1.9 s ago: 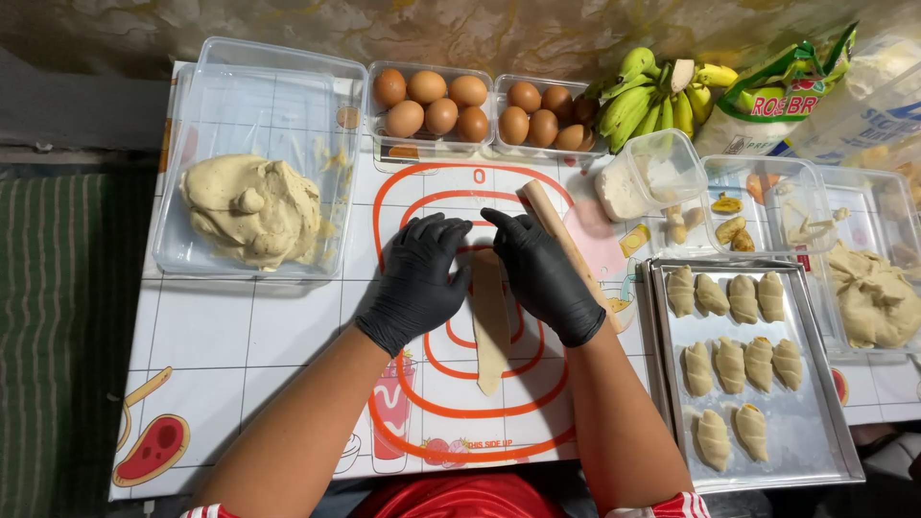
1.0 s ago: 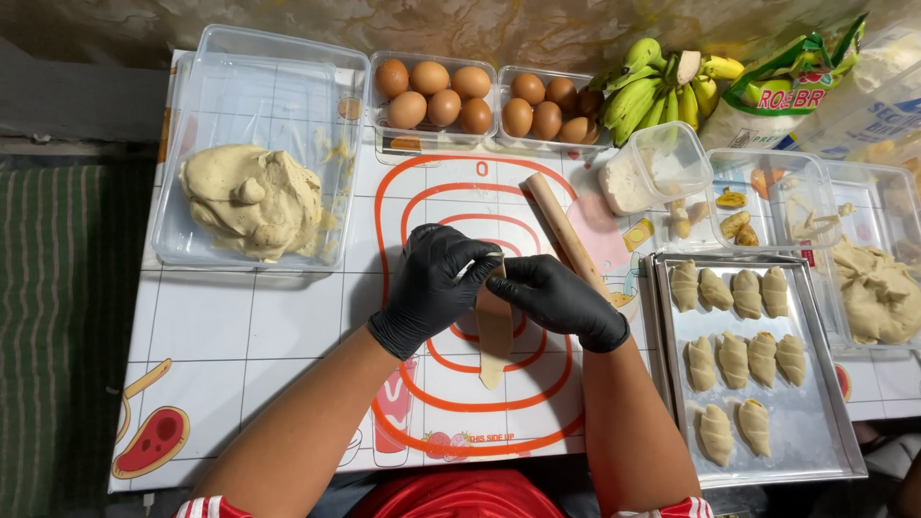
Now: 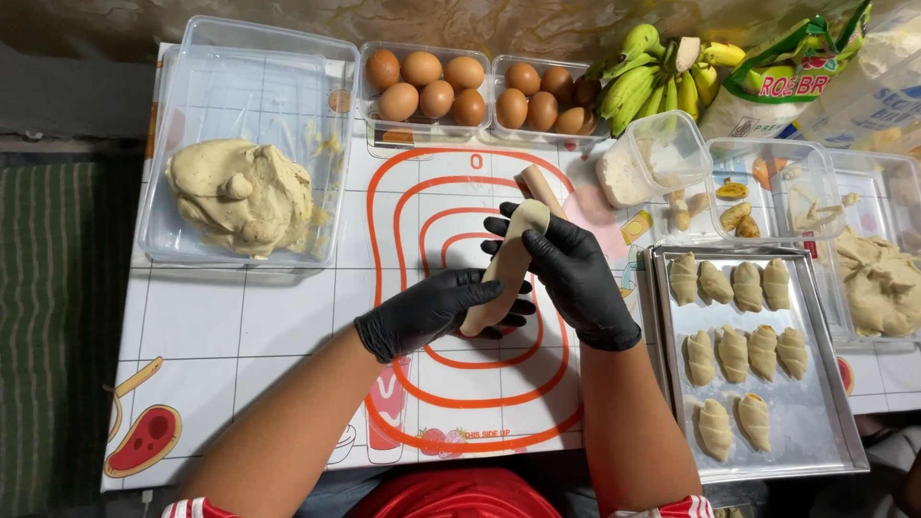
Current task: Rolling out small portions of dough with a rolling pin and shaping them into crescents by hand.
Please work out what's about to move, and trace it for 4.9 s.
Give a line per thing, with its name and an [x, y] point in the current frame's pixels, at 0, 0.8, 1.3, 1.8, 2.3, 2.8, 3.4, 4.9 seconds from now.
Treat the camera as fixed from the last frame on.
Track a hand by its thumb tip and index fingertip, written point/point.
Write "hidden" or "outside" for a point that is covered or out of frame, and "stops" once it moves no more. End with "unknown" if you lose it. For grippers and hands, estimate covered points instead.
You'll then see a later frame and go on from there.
flattened dough strip: [505, 269] [522, 264] [523, 271] [511, 273] [496, 281] [483, 288] [477, 286] [475, 259]
yellow banana piece: [735, 214] [735, 214] [735, 214] [735, 214] [735, 214] hidden hidden [450, 244]
left hand: [515, 276]/[525, 300] [509, 295]/[520, 292] [492, 295]/[502, 242] [507, 310]/[509, 256] [506, 295]/[510, 268] [482, 268]/[495, 274] [474, 262]/[490, 264] [468, 251]/[480, 238]
right hand: [525, 229]/[512, 206] [570, 202]/[553, 187] [548, 247]/[532, 223] [529, 242]/[517, 222] [496, 276]/[475, 255] [686, 141]/[667, 123] [721, 218]/[762, 215] [458, 243]/[460, 232]

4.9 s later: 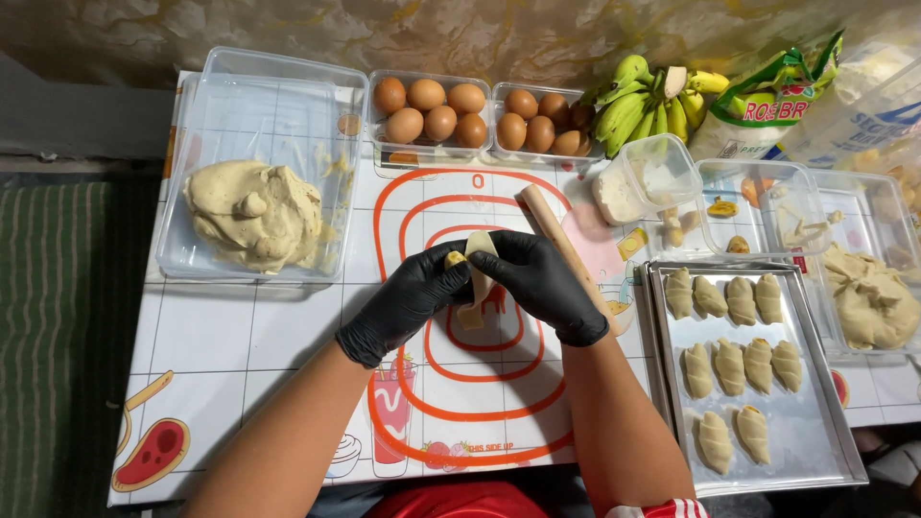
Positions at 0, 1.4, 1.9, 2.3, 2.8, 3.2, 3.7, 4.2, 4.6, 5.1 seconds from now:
flattened dough strip: [479, 273] [468, 256] [464, 252] [461, 248] [464, 252] [473, 246] [470, 249] [465, 244] stops
left hand: [472, 266]/[483, 253] [449, 239]/[466, 223] [457, 242]/[464, 222] [449, 240]/[458, 219] [447, 249]/[454, 213] [468, 259]/[465, 218] [461, 264]/[468, 221] [463, 255]/[466, 216] [464, 259]/[464, 213] [463, 269]/[455, 209]
right hand: [464, 257]/[464, 248] [460, 252]/[450, 219] [461, 254]/[451, 216] [450, 264]/[448, 233] [448, 259]/[453, 232] [463, 246]/[470, 225] [450, 254]/[464, 229] [459, 249]/[467, 218] stops

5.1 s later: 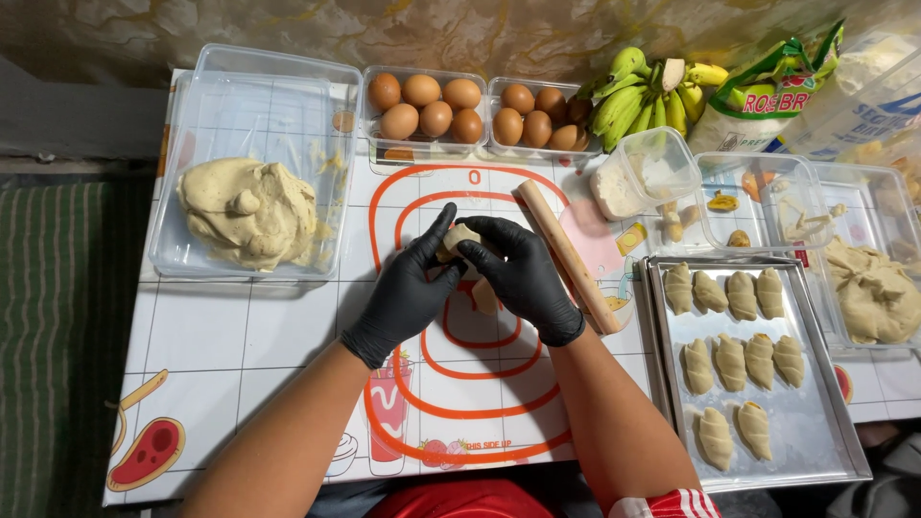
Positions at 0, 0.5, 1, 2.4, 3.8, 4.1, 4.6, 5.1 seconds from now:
left hand: [458, 268]/[449, 208] [455, 265]/[453, 224] [449, 265]/[447, 229] [463, 246]/[464, 232] [463, 253]/[461, 229] [457, 243]/[459, 219] [459, 250]/[457, 223] [452, 237]/[461, 217]

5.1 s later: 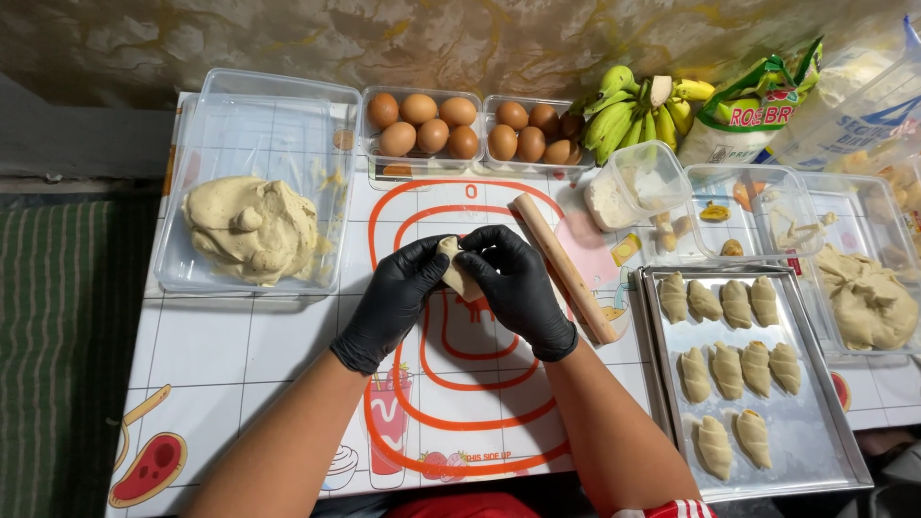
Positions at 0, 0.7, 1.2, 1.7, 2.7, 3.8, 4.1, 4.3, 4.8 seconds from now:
left hand: [450, 250]/[458, 230] [456, 257]/[455, 236] [452, 251]/[458, 231] [455, 259]/[455, 239] [464, 275]/[456, 241] [456, 265]/[449, 233] stops

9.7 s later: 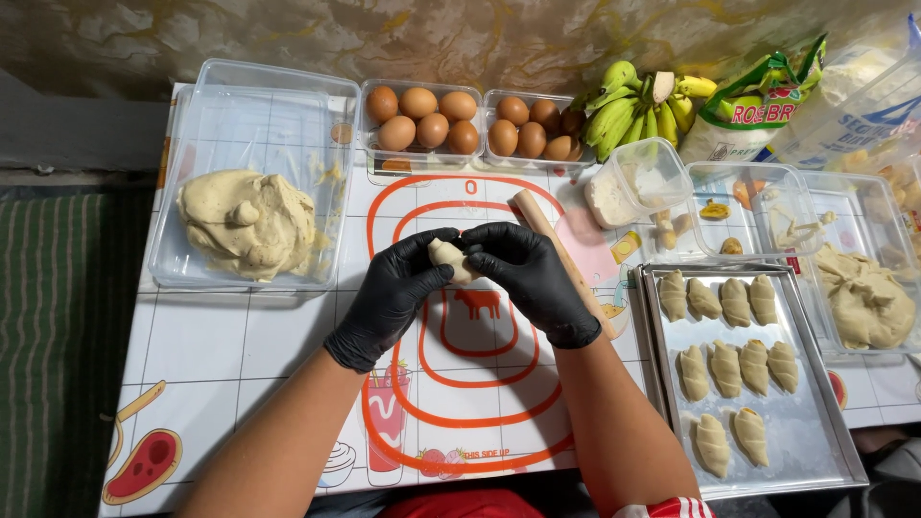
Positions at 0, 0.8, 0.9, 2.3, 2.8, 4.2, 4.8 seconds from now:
flattened dough strip: [450, 260] [449, 261] [449, 258] [444, 266] [444, 268] [445, 238] [443, 249]
left hand: [461, 267]/[458, 231] [458, 264]/[454, 230] [453, 260]/[449, 226] [463, 278]/[460, 220] [462, 282]/[459, 221] [433, 233]/[436, 208] [446, 254]/[437, 224]
right hand: [456, 258]/[455, 236] [464, 249]/[466, 231] [479, 235]/[470, 223] [462, 261]/[459, 240] [457, 259]/[452, 245] [445, 260]/[456, 216] [429, 273]/[434, 224]

